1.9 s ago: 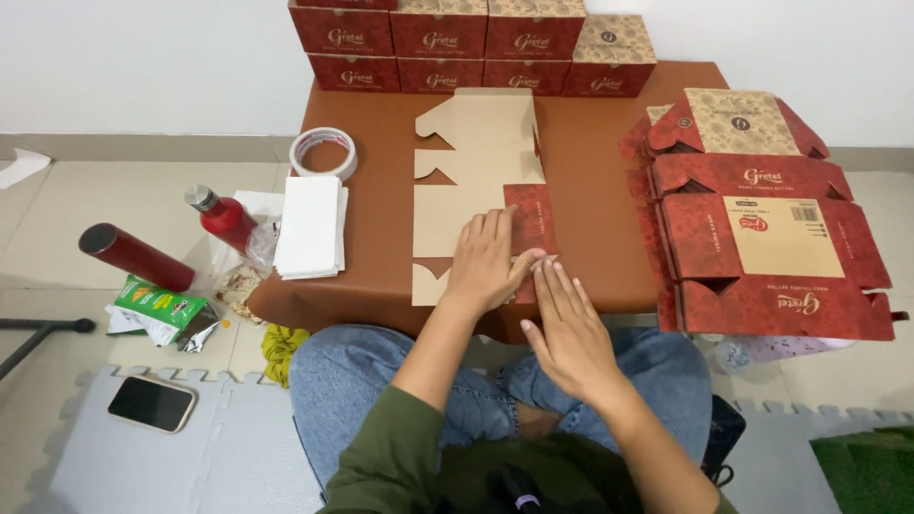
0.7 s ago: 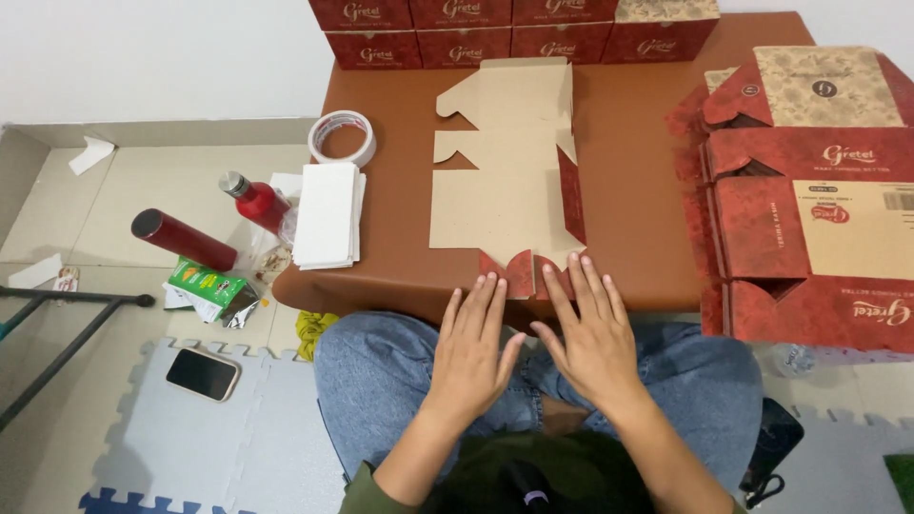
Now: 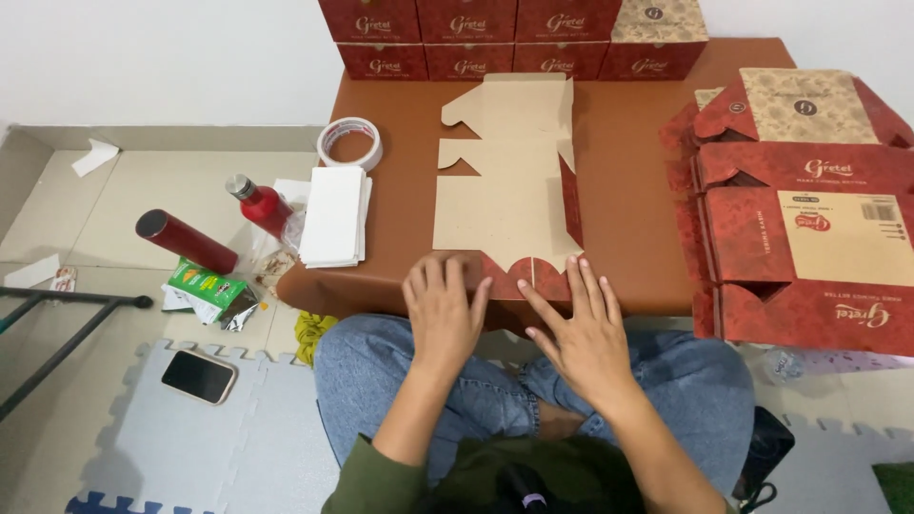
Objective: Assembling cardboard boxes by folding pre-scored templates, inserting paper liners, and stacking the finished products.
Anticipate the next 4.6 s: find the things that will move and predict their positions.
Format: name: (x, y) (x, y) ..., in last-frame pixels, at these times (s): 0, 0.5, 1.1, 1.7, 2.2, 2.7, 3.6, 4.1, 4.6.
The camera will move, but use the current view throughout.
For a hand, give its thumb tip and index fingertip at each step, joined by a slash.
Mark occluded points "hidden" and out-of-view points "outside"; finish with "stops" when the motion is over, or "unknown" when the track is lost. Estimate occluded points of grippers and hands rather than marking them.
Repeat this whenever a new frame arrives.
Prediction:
left hand: (490, 282)/(463, 262) (481, 273)/(422, 239) (455, 199)/(426, 177) (474, 218)/(474, 178) (504, 262)/(511, 242) (498, 234)/(496, 203) (488, 219)/(483, 149) (489, 202)/(497, 157) (496, 163)/(496, 115)
right hand: (528, 329)/(520, 284) (524, 328)/(518, 286) (524, 328)/(518, 284) (522, 330)/(518, 285) (530, 319)/(524, 289) (511, 279)/(518, 232) stops

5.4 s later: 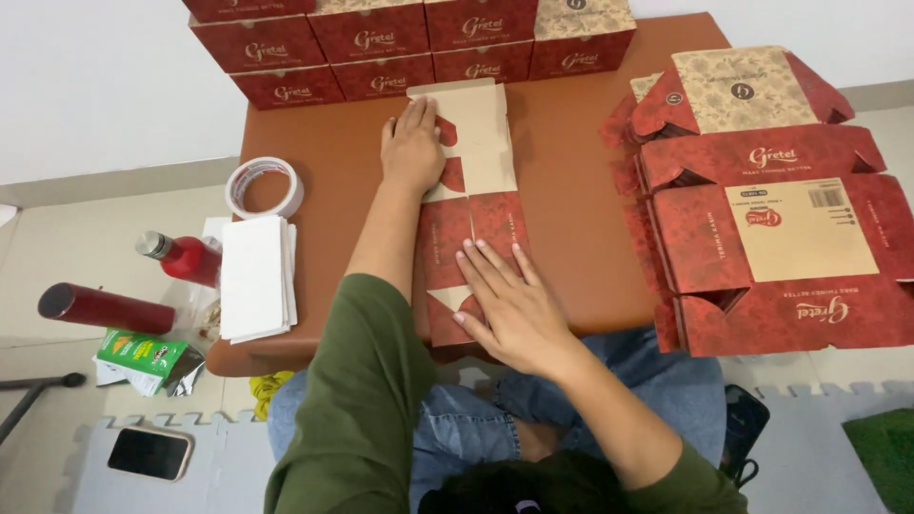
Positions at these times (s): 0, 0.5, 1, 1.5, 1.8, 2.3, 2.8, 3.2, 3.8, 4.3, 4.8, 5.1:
red and tan cardboard box: (468, 208) (471, 207) (471, 233) (459, 225) (447, 232) (440, 240) (462, 235) (474, 247) (455, 260) (465, 260) stops
left hand: (436, 131)/(431, 104) (401, 175)/(375, 161) (413, 250)/(384, 196) (514, 253)/(517, 250) (511, 259)/(518, 261) (524, 293)/(530, 275) (452, 302)/(472, 315) (450, 341)/(457, 297) (436, 399)/(426, 392) (425, 357)/(418, 360) (435, 344)/(428, 337) (433, 340)/(431, 338)
right hand: (458, 318)/(458, 255) (571, 288)/(535, 239) (617, 279)/(631, 222) (588, 295)/(589, 288) (558, 285)/(549, 283) (575, 295)/(543, 281) (627, 284)/(614, 271) (554, 362)/(548, 352) (487, 327)/(485, 324) (463, 325)/(463, 322) (550, 295)/(554, 264) (542, 299)/(531, 294)

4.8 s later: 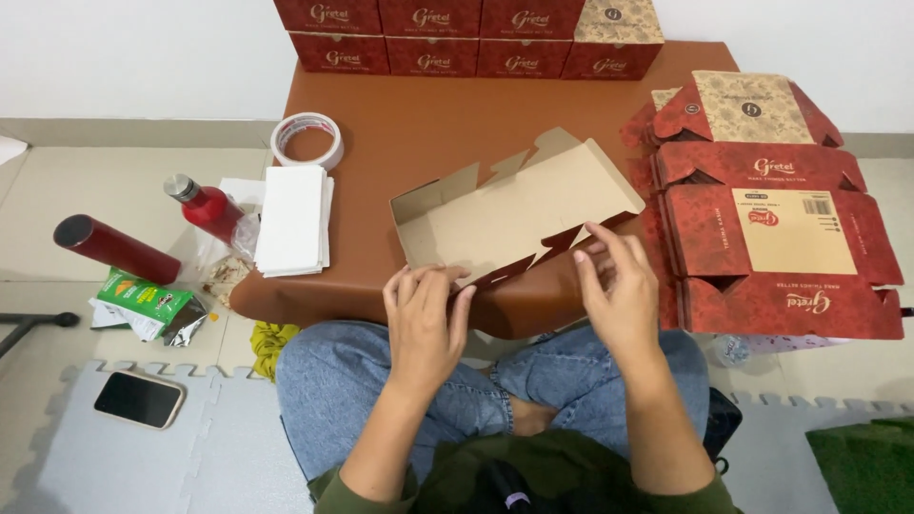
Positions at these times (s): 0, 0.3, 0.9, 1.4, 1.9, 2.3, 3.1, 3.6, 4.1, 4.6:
red and tan cardboard box: (511, 214) (510, 212) (497, 213) (492, 221) (511, 217) stops
left hand: (475, 286)/(469, 278) (472, 282)/(470, 281) (480, 285)/(475, 285) (448, 279)/(436, 236) (477, 259)/(482, 264) (424, 229)/(440, 231) (483, 258)/(487, 254) (334, 246)/(332, 225) (306, 266)/(297, 268) (280, 259)/(274, 262)
right hand: (579, 257)/(585, 229) (570, 261)/(562, 254) (516, 267)/(506, 266) (568, 240)/(548, 222) (532, 295)/(528, 289) (535, 285)/(534, 281) (523, 284)/(522, 281) (494, 306)/(496, 271) (506, 292)/(502, 277) (505, 292)/(503, 276)

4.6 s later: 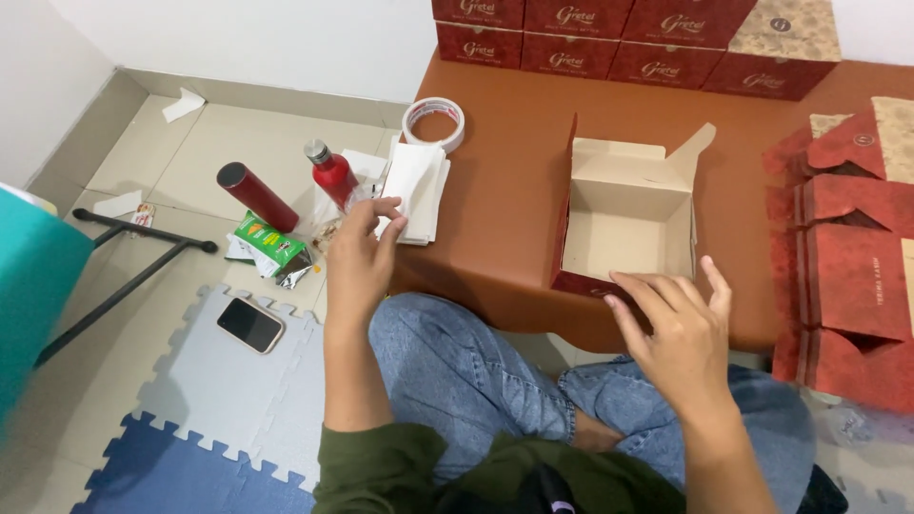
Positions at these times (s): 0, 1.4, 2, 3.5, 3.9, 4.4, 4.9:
red and tan cardboard box: (630, 221) (628, 226) (628, 222) (639, 231) (640, 245) stops
white paper liner: (408, 186) (658, 244) (687, 258) (687, 258) (687, 258) (687, 258) hidden
left hand: (405, 218)/(399, 220) (604, 197)/(617, 199) (592, 196)/(595, 204) (563, 197)/(568, 163) (565, 223)/(566, 178) (566, 247)/(570, 187) (577, 274)/(575, 229)
right hand: (611, 296)/(614, 279) (658, 203)/(651, 223) (660, 198)/(661, 204) (736, 223)/(746, 181) (712, 246)/(740, 189) (694, 272)/(709, 220) (703, 306)/(724, 264)

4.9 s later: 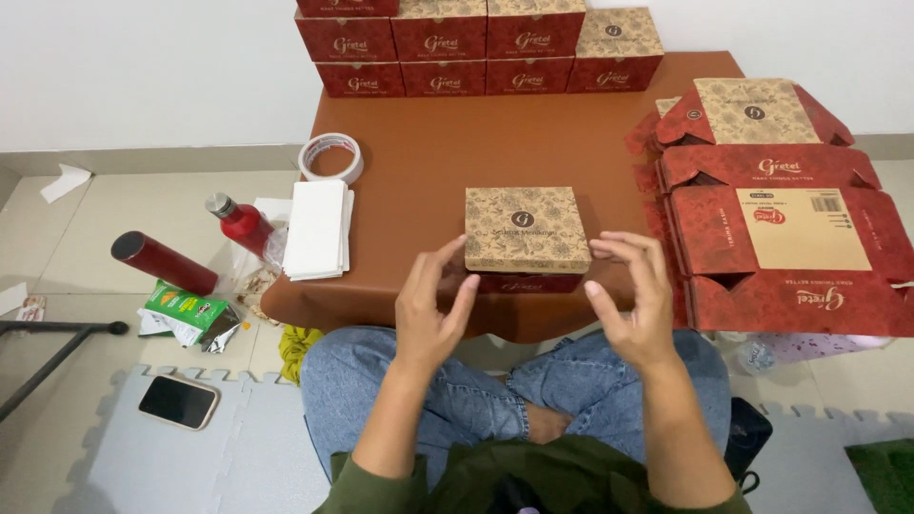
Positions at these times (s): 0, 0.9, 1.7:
red and tan cardboard box: (524, 238) (524, 241) (578, 193)
left hand: (478, 279)/(466, 238) (472, 284)/(482, 277) (516, 252)/(502, 210)
right hand: (587, 282)/(595, 243) (553, 291)/(552, 277) (620, 232)/(614, 231)

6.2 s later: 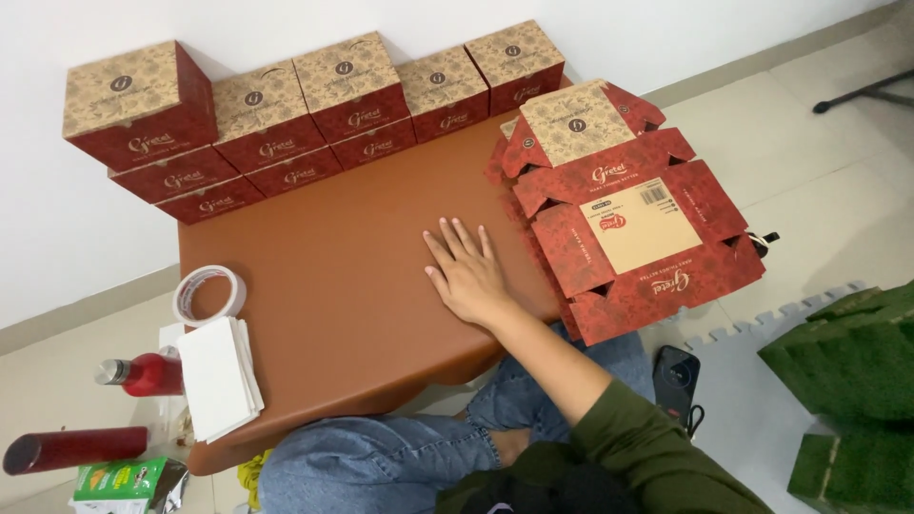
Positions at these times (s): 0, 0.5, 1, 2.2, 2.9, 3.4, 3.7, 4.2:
flat red box template: (628, 211) (628, 211) (628, 211) (632, 197) (674, 174) (619, 166) (633, 190) (770, 30)
right hand: (429, 272)/(427, 236) (430, 270)/(426, 235) (455, 306)/(452, 273) (604, 320)/(595, 304) (713, 197)/(722, 202) (623, 205)/(640, 193) (615, 291)/(631, 234) (872, 104)/(885, 59)

